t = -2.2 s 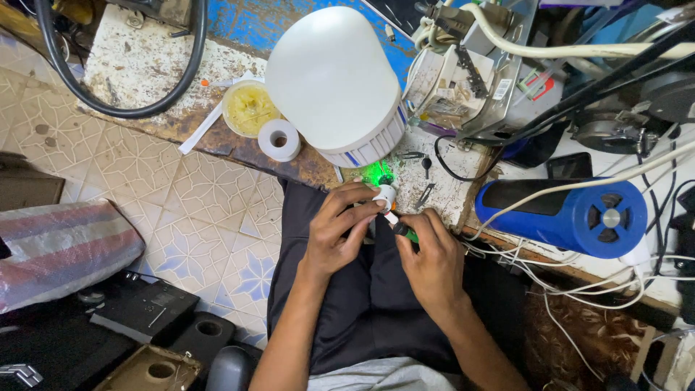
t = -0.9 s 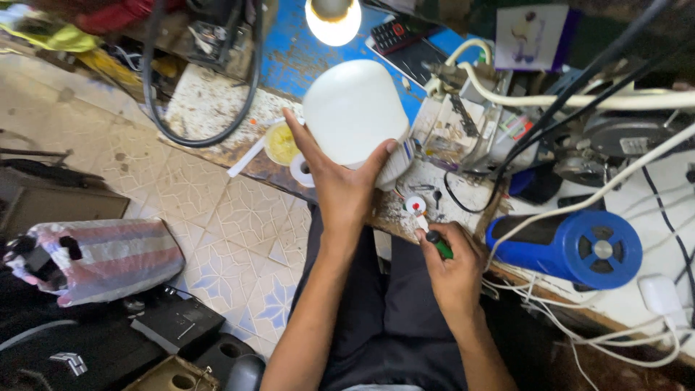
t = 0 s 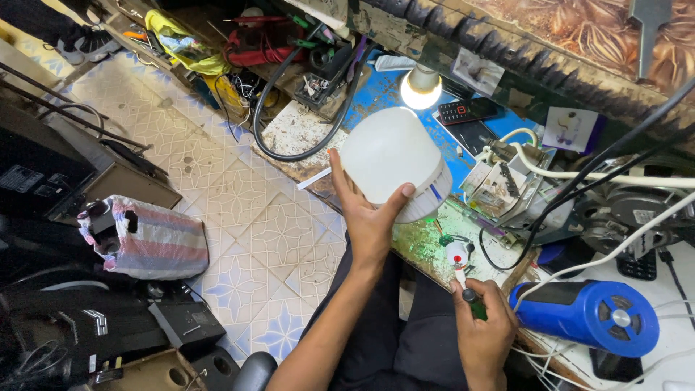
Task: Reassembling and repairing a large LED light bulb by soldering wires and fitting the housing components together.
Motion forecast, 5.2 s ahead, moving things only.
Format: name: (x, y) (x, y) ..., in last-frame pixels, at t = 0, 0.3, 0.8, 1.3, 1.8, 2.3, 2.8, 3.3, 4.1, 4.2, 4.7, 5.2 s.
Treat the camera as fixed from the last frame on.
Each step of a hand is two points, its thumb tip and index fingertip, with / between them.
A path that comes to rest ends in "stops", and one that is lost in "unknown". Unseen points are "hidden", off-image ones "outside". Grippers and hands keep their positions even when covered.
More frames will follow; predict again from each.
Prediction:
large white LED bulb: (395, 165) (363, 177) (307, 209) (298, 217) (304, 225) (316, 211) (382, 150) (410, 142) (440, 145) (440, 146) stops
white bulb cap with red button: (457, 253) (448, 275) (416, 303) (412, 307) (415, 308) (422, 300) (434, 254) (444, 239) stops
green and black screwdriver: (475, 304) (469, 327) (441, 354) (438, 356) (442, 356) (447, 347) (452, 297) (458, 280) (464, 271) stops
small round green circuit board: (446, 240) (436, 253) (395, 286) (389, 296) (389, 300) (399, 289) (429, 237) (437, 226) stops
white USB charging cable: (460, 278) (455, 302) (425, 327) (424, 331) (427, 332) (432, 323) (439, 276) (446, 257) stops
left hand: (408, 187)/(332, 152) (361, 211)/(309, 168) (285, 249)/(287, 203) (274, 259)/(283, 216) (283, 262)/(288, 223) (302, 250)/(302, 212) (383, 180)/(335, 149) (423, 153)/(356, 125) (455, 139)/(405, 106) (448, 140)/(400, 108) (357, 184)/(335, 168) (399, 232)/(387, 222)
right hand: (455, 285)/(465, 287) (448, 306)/(459, 309) (419, 328)/(432, 326) (417, 331)/(427, 328) (419, 332)/(431, 330) (426, 324)/(438, 322) (435, 281)/(445, 282) (444, 266)/(451, 268) (449, 261)/(456, 263) (447, 261)/(455, 263) (448, 261)/(454, 265) (443, 254)/(451, 259)

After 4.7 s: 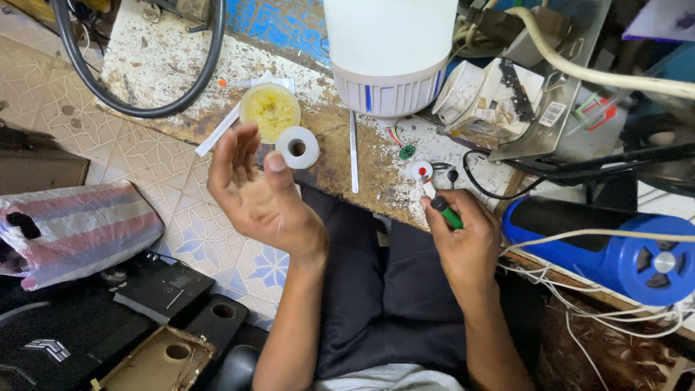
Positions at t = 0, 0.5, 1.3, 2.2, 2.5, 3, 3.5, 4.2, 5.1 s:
left hand: (271, 160)/(225, 141) (358, 196)/(338, 186) (416, 183)/(418, 153) (421, 186)/(423, 156) (419, 184)/(429, 161) stops

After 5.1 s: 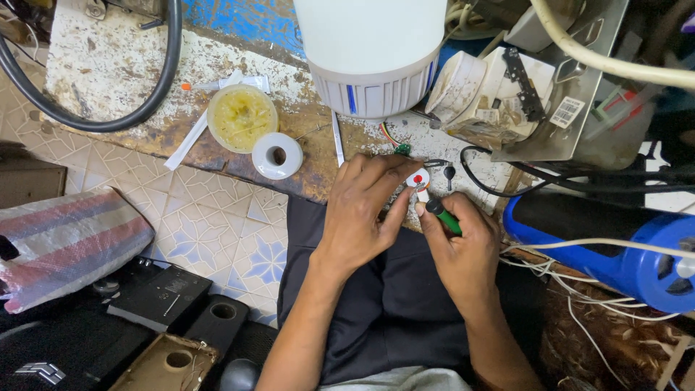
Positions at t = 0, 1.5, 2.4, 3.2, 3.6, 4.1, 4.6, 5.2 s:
green and black screwdriver: (444, 217) (509, 258) (511, 212) (486, 250) (484, 253) (484, 247) (484, 246) (497, 254)
left hand: (411, 189)/(422, 164) (418, 191)/(422, 166) (415, 201)/(410, 163) (412, 212)/(407, 188) (402, 205)/(406, 194) (403, 204)/(409, 196) (400, 207)/(410, 198) (415, 199)/(417, 166)
right hand: (424, 200)/(433, 220) (526, 259)/(502, 235) (511, 212)/(508, 189) (495, 260)/(481, 237) (489, 261)/(476, 237) (493, 254)/(479, 234) (494, 255)/(481, 235) (508, 264)/(514, 248)

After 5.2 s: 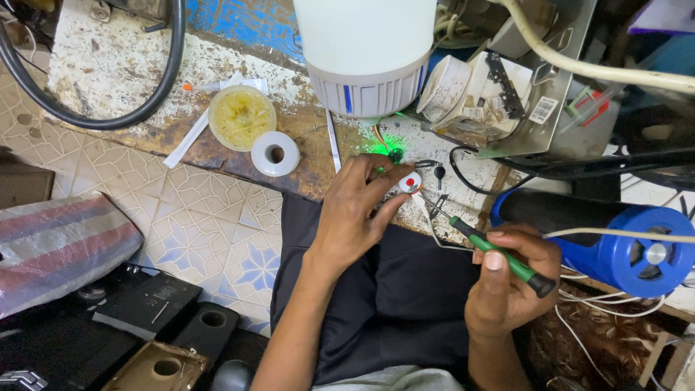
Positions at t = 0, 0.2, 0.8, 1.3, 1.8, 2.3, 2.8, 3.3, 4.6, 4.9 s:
green and black screwdriver: (486, 247) (468, 248) (454, 244) (423, 247) (441, 212) (426, 218) (424, 215) (425, 217) (440, 213) (446, 210)
right hand: (497, 254)/(502, 240) (474, 254)/(477, 242) (455, 248)/(460, 237) (415, 246)/(420, 236) (437, 215)/(457, 219) (415, 223)/(461, 243) (432, 224)/(443, 216) (427, 222)/(446, 226) (445, 222)/(454, 216) (435, 218)/(471, 219)

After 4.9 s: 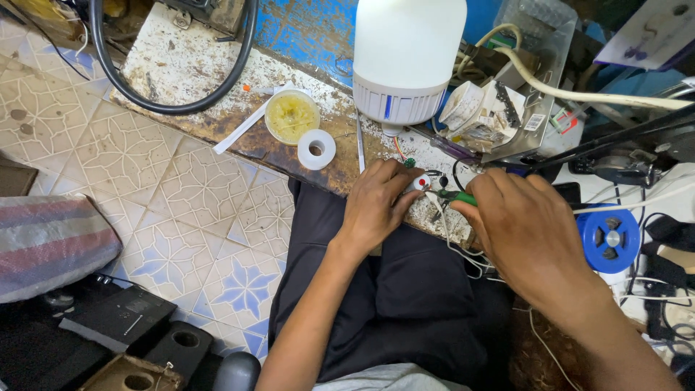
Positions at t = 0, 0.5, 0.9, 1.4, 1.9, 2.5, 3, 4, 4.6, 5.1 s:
large white LED bulb: (405, 58) (405, 58) (405, 58) (405, 58) (405, 58) (405, 58) (412, 49) (378, 68) (354, 167) (392, 287)
white bulb cap with red button: (420, 182) (421, 182) (422, 182) (422, 183) (422, 183) (422, 183) (422, 183) (434, 207) (488, 299) (467, 365)
green and black screwdriver: (462, 198) (490, 222) (472, 217) (458, 190) (451, 192) (462, 207) stops
small round green circuit board: (409, 163) (409, 163) (409, 163) (409, 163) (409, 163) (409, 163) (409, 163) (412, 189) (429, 254) (436, 300)
white USB charging cable: (432, 198) (432, 198) (432, 198) (432, 198) (432, 198) (432, 198) (430, 198) (446, 226) (513, 316) (502, 368)
left hand: (424, 191)/(422, 170) (425, 191)/(422, 170) (424, 194)/(424, 167) (408, 183)/(414, 160) (407, 177)/(416, 163) (396, 173)/(402, 159) (489, 94)/(350, 25) (454, 128)/(307, 71) (372, 235)/(346, 168) (362, 305)/(396, 282)
right hand: (452, 206)/(481, 205) (486, 233)/(494, 220) (477, 240)/(474, 223) (461, 217)/(450, 200) (459, 215)/(445, 202) (446, 220)/(459, 211) (425, 206)/(442, 199) (439, 229)/(453, 226) (510, 323)/(520, 311) (491, 372)/(494, 358)

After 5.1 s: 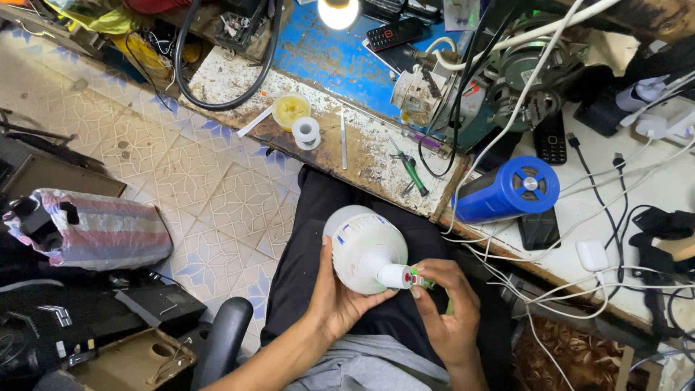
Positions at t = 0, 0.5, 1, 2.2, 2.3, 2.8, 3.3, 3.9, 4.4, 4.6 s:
large white LED bulb: (365, 250) (370, 244) (366, 235) stops
white bulb cap with red button: (395, 277) (394, 239) (375, 217) (381, 184) (377, 183) (373, 184) stops
small round green circuit board: (414, 278) (398, 264) (384, 245) (397, 205) (394, 205) (389, 200) (388, 199) (390, 189) (383, 196) (381, 195)
white USB charging cable: (426, 282) (415, 236) (394, 213) hidden hidden hidden hidden hidden hidden hidden
left hand: (324, 239)/(364, 240) (329, 238)/(386, 268) (330, 245)/(389, 266) (375, 192)/(392, 162) (372, 189)/(386, 160) (373, 192)/(381, 163) (368, 191)/(377, 160) (367, 190)/(374, 160) (368, 190)/(371, 162) (370, 190)/(372, 165)
right hand: (416, 286)/(418, 273) (413, 238)/(409, 225) (399, 221)/(392, 209) (393, 187)/(383, 189) (394, 188)/(385, 192) (396, 208)/(393, 204) (377, 201)/(383, 198) (382, 193)/(382, 196) (374, 195)/(381, 196) (371, 195)/(376, 195)

